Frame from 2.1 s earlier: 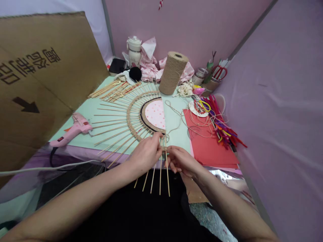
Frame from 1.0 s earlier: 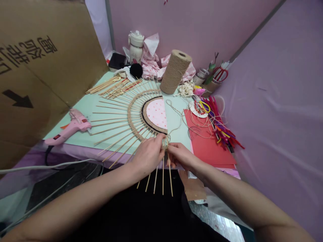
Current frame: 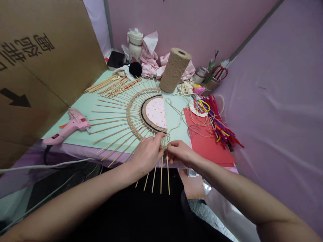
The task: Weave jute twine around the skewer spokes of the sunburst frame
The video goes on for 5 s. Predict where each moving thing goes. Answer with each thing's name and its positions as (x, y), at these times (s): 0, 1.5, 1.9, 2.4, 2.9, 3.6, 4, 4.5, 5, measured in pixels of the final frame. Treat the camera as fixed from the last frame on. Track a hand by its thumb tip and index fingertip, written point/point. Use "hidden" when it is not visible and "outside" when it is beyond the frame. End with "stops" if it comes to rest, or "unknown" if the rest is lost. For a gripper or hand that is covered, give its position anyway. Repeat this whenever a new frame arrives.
loose jute twine strand: (170, 131) (181, 126) (181, 131) (180, 134) (180, 148) (178, 152) (177, 152) (176, 153) (171, 122)
left hand: (159, 149)/(164, 137) (158, 148)/(163, 134) (162, 149)/(161, 152) (160, 165)/(162, 165) (159, 192)/(167, 178) (158, 191)/(162, 183) (158, 186)/(164, 183) (155, 192)/(163, 168) (163, 147)/(156, 141)
right hand: (166, 151)/(167, 152) (186, 125)/(184, 126) (188, 132)/(188, 133) (183, 137)/(183, 139) (186, 182)/(186, 183) (177, 212)/(176, 218) (169, 210)/(173, 216) (164, 179)/(158, 181) (172, 120)/(170, 119)

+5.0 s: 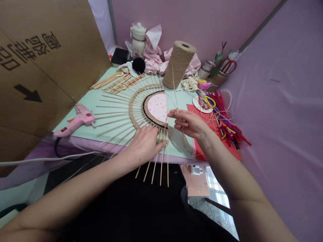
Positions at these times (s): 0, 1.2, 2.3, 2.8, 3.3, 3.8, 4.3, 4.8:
loose jute twine strand: (172, 116) (177, 128) (176, 123) (176, 124) (177, 126) (178, 131) (180, 134) (185, 134)
left hand: (164, 142)/(158, 136) (161, 133)/(160, 135) (160, 134)/(158, 136) (157, 138)/(157, 138) (155, 144)/(154, 145) (149, 155)/(152, 155) (132, 176)/(153, 156) (158, 170)/(163, 152)
right hand: (174, 115)/(172, 114) (167, 145)/(168, 147) (179, 129)/(177, 128) (163, 136)/(163, 139) (162, 142)/(161, 145) (156, 157)/(155, 158) (155, 161)/(157, 162) (172, 162)/(169, 160)

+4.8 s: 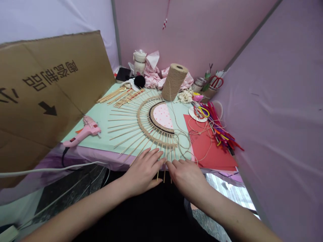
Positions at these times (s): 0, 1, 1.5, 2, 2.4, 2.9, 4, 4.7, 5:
loose jute twine strand: (183, 142) (183, 148) (182, 147) (181, 146) (179, 140) (174, 123) (178, 134) (192, 106) (188, 104)
left hand: (160, 178)/(164, 160) (161, 181)/(167, 160) (162, 183)/(164, 162) (160, 181)/(162, 163) (163, 193)/(163, 162) (166, 140)/(165, 143) (164, 138)/(163, 140) stops
right hand: (173, 170)/(170, 168) (177, 181)/(176, 183) (167, 184)/(169, 186) (165, 188)/(165, 189) (172, 155)/(170, 156) (175, 121)/(171, 122) (177, 144)/(177, 143) (212, 86)/(206, 87) (200, 77)/(197, 73)

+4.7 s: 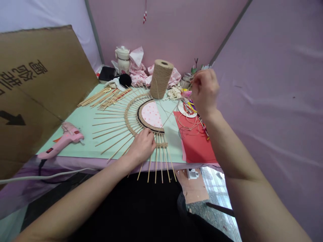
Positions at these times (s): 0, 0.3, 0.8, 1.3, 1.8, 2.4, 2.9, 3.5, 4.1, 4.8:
loose jute twine strand: (178, 103) (175, 101) (170, 119) (174, 100) (153, 110) (153, 116) (151, 117) (147, 117) (142, 125) (141, 128)
left hand: (152, 139)/(152, 141) (152, 139)/(152, 142) (151, 139)/(152, 143) (151, 139)/(152, 143) (151, 139)/(151, 143) (150, 139)/(151, 143) (149, 140)/(150, 142) (147, 144)/(148, 145) (135, 173)/(140, 171) (133, 193)/(141, 187)
right hand: (195, 81)/(190, 84) (184, 73)/(181, 69) (183, 130)/(184, 129) (192, 89)/(194, 89) (167, 89)/(161, 83) (159, 145)/(161, 146) (157, 145)/(153, 147) (158, 151)/(151, 148) stops

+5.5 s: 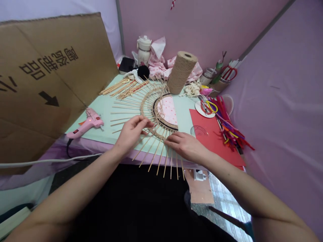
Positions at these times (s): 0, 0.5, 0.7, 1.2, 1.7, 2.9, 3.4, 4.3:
loose jute twine strand: (157, 113) (157, 102) (154, 94) (147, 102) (146, 104) (142, 104) (134, 114) (142, 110)
left hand: (150, 120)/(149, 124) (150, 99)/(148, 101) (148, 87)/(148, 93) (150, 124)/(148, 123) (155, 134)/(155, 137) (152, 136)/(151, 136) (129, 150)/(127, 154) (130, 125)/(129, 129)
right hand: (171, 146)/(164, 142) (173, 143)/(167, 141) (173, 144)/(167, 141) (174, 143)/(167, 140) (171, 140)/(168, 140) (162, 141)/(156, 138) stops

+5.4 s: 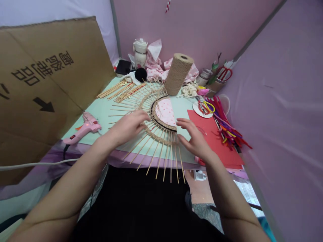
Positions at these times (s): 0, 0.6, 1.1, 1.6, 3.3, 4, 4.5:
semicircular skewer sunburst frame: (153, 120) (155, 122) (164, 124) stops
loose jute twine strand: (148, 104) (147, 104) (158, 101) (167, 97) hidden (176, 114) (176, 113)
left hand: (144, 121)/(147, 119) (148, 129)/(147, 132) (156, 133)/(153, 131) (155, 134)/(155, 130) (156, 137)/(154, 125) (155, 132)/(155, 132) (153, 133)/(152, 134)
right hand: (180, 135)/(175, 126) (178, 135)/(181, 129) (193, 136)/(192, 131) (164, 99)/(168, 102) unknown

